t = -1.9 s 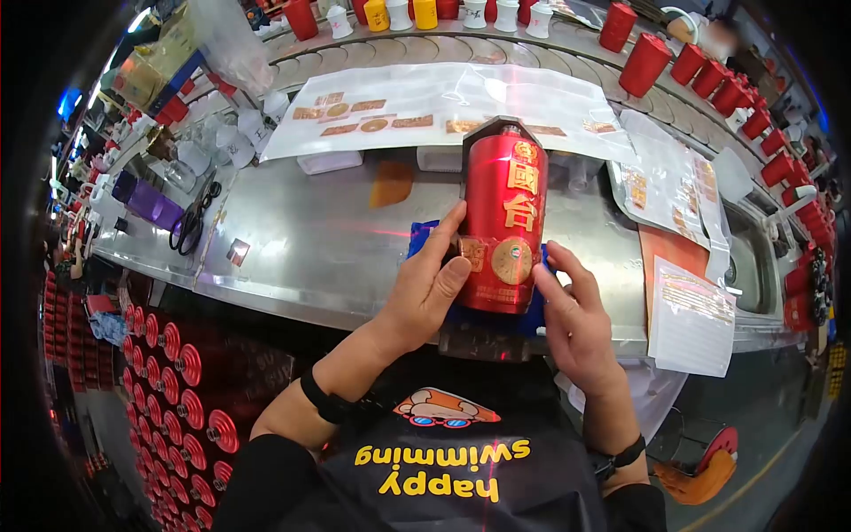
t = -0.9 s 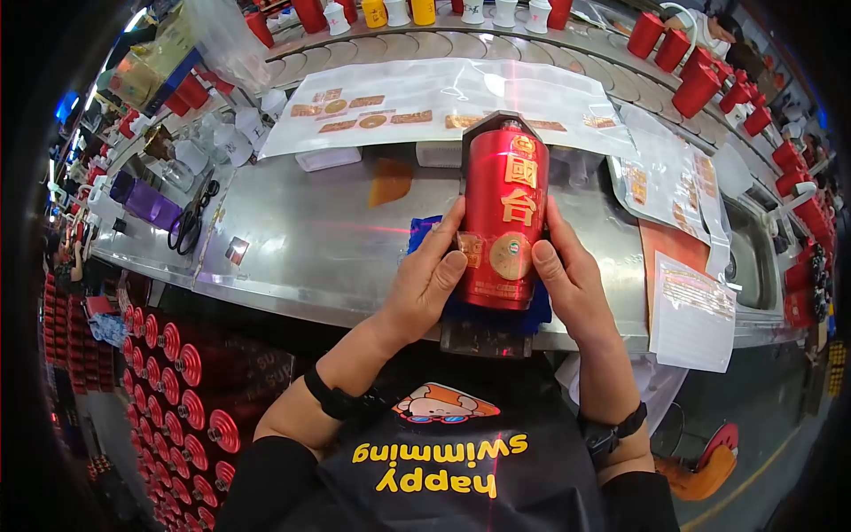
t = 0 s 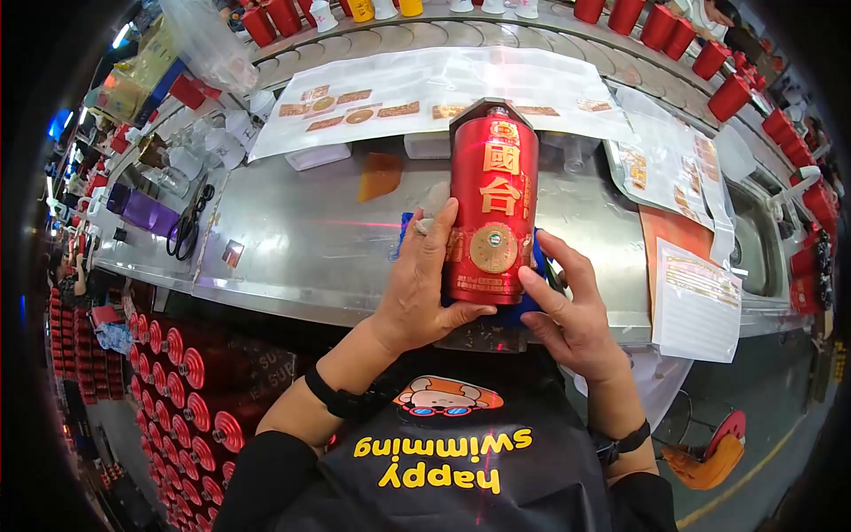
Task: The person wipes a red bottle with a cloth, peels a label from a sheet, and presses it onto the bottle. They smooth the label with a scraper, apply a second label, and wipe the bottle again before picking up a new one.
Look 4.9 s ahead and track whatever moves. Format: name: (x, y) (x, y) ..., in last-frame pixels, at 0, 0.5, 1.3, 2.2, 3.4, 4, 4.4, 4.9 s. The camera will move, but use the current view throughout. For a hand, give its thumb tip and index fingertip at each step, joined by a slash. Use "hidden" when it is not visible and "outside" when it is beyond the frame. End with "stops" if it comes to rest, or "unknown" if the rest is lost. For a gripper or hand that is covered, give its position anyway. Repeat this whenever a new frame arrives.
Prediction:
red bottle with gold characters: (491, 207) (490, 208) (496, 207) (497, 204) (502, 201) (505, 203) (502, 197) (509, 202)
dark green scraper: (556, 277) (551, 275) hidden (559, 310) (563, 307) (561, 300) (567, 293) (561, 296)
gold label strip with round emblem: (492, 249) (492, 248) (493, 249) (502, 249) (522, 249) (503, 248) (522, 248) (503, 246)
left hand: (495, 317)/(446, 201) (460, 277)/(438, 196) (506, 282)/(453, 179) (498, 308)/(513, 272) (510, 307)/(522, 282) (499, 298)/(509, 270) (505, 305)/(521, 280) (499, 301)/(505, 266)
right hand: (525, 316)/(517, 275) (521, 316)/(511, 279) (551, 296)/(544, 258) (563, 294)/(553, 271) (565, 290)/(557, 268) (563, 287)/(551, 266) (566, 284)/(556, 264) (561, 286)/(549, 265)

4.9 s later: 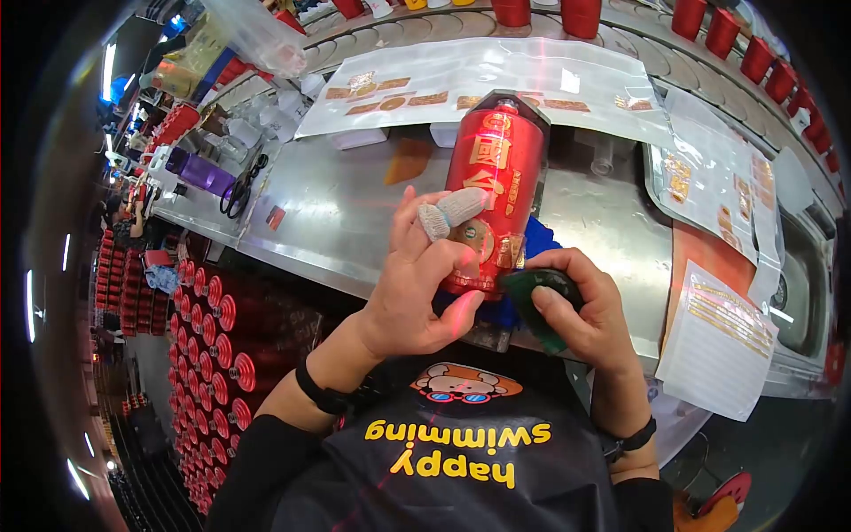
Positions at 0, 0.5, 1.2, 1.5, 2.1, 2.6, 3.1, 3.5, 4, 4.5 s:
gold label strip with round emblem: (479, 241) (479, 243) (509, 250) (509, 249) (483, 241) (509, 249) (511, 251) (474, 243) stops
left hand: (471, 294)/(473, 261) (471, 292)/(471, 259) (481, 301)/(499, 280) (488, 297)/(496, 281) (475, 294)/(484, 267) (481, 299)/(492, 283) (487, 296)/(494, 281) (473, 267)/(472, 233) (473, 275)/(467, 222) (476, 271)/(469, 210)

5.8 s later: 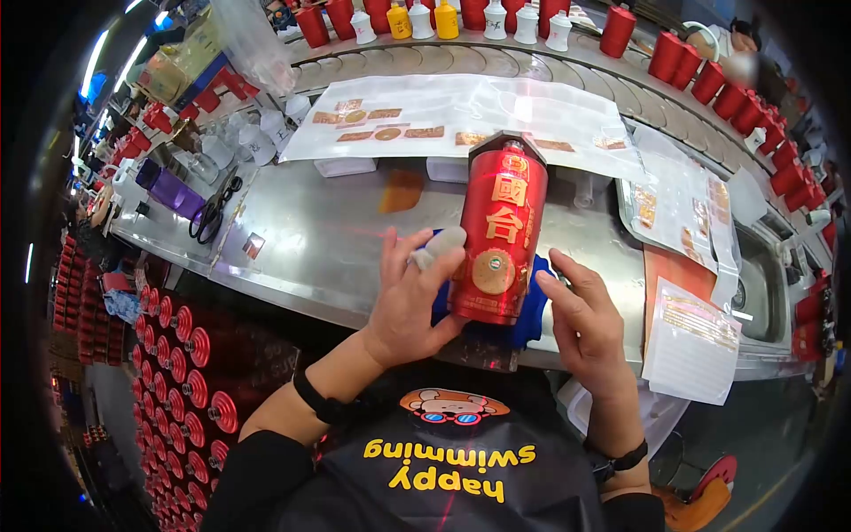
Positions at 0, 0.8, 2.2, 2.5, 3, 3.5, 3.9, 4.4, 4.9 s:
red bottle with gold characters: (500, 233) (493, 232) (480, 229) (479, 230) (484, 229) (485, 231) (492, 233) stops
dark green scraper: (560, 281) (566, 279) (499, 219) (559, 246) (532, 242) (560, 269) hidden hidden hidden
gold label strip with round emblem: (492, 271) (487, 269) (487, 271) (481, 266) stops
left hand: (465, 312)/(471, 263) (464, 271)/(452, 224) (458, 272)/(450, 245) (452, 258)/(439, 254) (447, 262)/(439, 257) stops
right hand: (554, 313)/(538, 273) (560, 266)/(566, 226) (483, 221)/(475, 199) (554, 232)/(550, 205) (512, 272)/(494, 244) (522, 257)/(529, 234) (495, 271)/(540, 210) (492, 269)/(539, 209) (487, 270)/(538, 208)

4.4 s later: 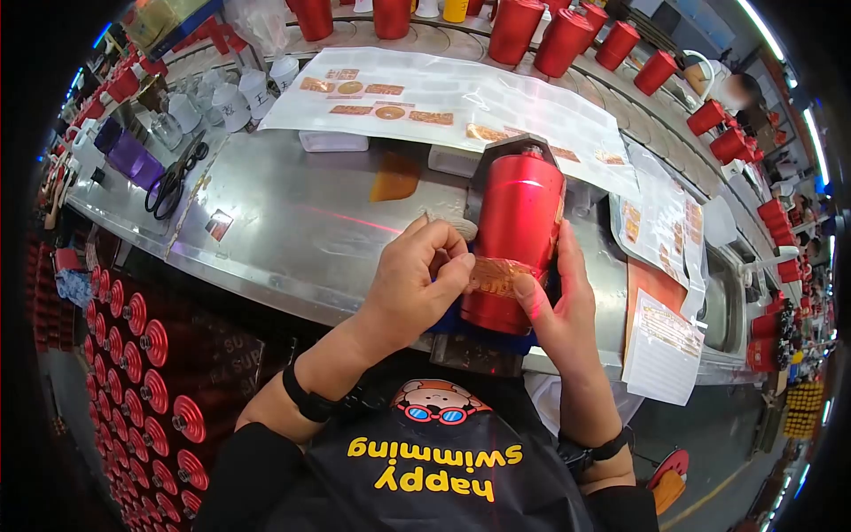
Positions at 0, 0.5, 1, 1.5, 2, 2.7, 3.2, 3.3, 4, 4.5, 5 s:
dark green scraper: hidden hidden hidden hidden hidden hidden hidden hidden (579, 301) (580, 261) (577, 279)
gold label strip with round emblem: (499, 277) (500, 278) (500, 279) (502, 278) (502, 278) (518, 281) (518, 283) (499, 277) (510, 279) stops
left hand: (465, 260)/(458, 263) (467, 261)/(460, 263) (466, 261)/(458, 264) (473, 260)/(461, 260) (465, 267)/(463, 257) (496, 334)/(502, 263) (501, 332)/(488, 240) (495, 333)/(476, 239) stops
right hand: (514, 279)/(561, 222) (509, 280)/(561, 221) (525, 269)/(560, 221) (523, 273)/(559, 221) (534, 267)/(559, 221) (550, 265)/(560, 221) (561, 274)/(565, 233) (560, 279)/(562, 242) (588, 282)/(591, 257) (563, 292)/(559, 254) (549, 307)/(553, 295)

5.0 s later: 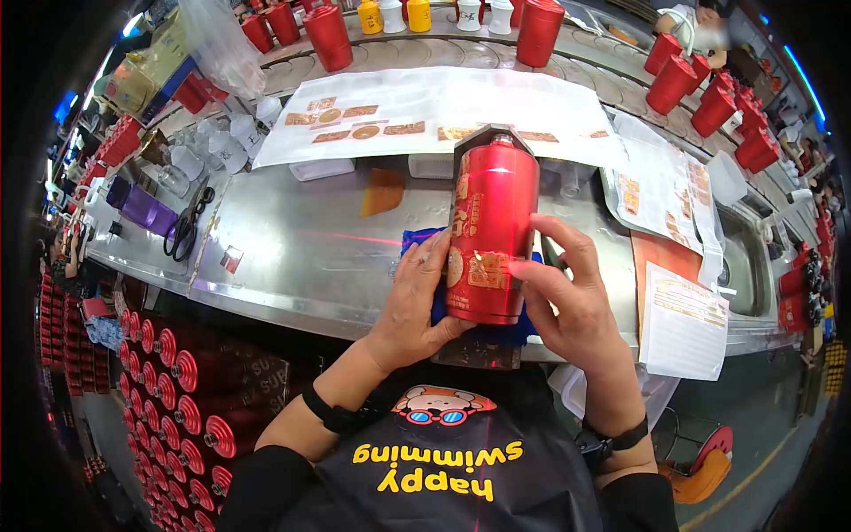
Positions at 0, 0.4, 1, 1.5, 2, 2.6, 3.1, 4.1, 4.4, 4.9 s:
dark green scraper: (553, 258) (551, 268) (558, 274) (554, 278) (561, 276) (559, 278) (556, 274) (558, 277) (559, 280) (564, 281)
gold label strip with round emblem: (484, 269) (487, 268) (486, 269) (484, 269) (492, 270) (491, 270) (496, 273) (493, 271) (506, 271) (501, 270)
right hand: (531, 292)/(529, 278) (522, 279)/(533, 267) (535, 276)/(535, 259) (532, 280)/(527, 262) (544, 271)/(539, 262) (523, 274)/(535, 274) (520, 271)/(531, 275) (522, 269)/(529, 266) (521, 279)/(526, 265) (519, 276)/(529, 268)

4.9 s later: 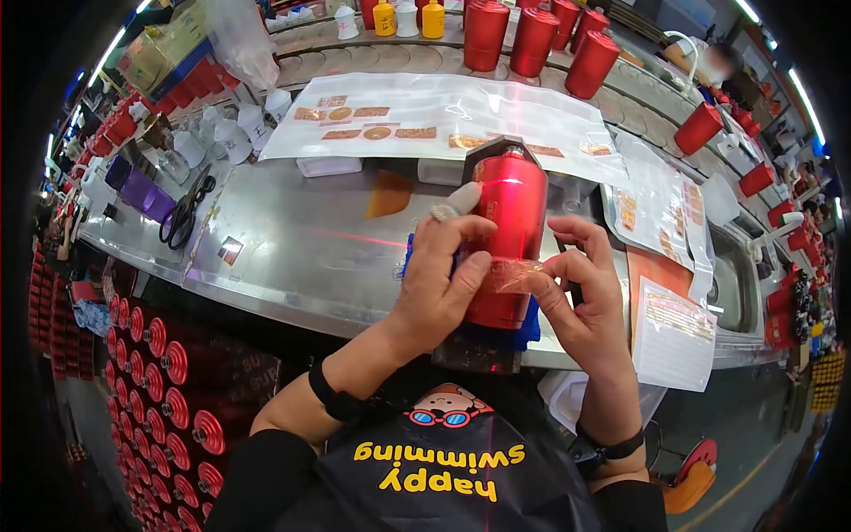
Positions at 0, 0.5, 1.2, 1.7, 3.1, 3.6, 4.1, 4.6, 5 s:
dark green scraper: (572, 289) (570, 287) (565, 292) (566, 290) (512, 249) (565, 291) stops
left hand: (488, 262)/(488, 231) (497, 268)/(462, 202) (499, 275)/(463, 203) (503, 286)/(461, 203) (498, 314)/(456, 221) (504, 327)/(470, 228) (503, 333)/(477, 245) (510, 338)/(495, 252) (512, 336)/(507, 257)
right hand: (530, 282)/(539, 275) (533, 278)/(543, 280) (532, 279)/(537, 284) (530, 279)/(540, 284) (473, 265)/(479, 256) (527, 281)/(533, 280) (533, 281)/(540, 284) stops

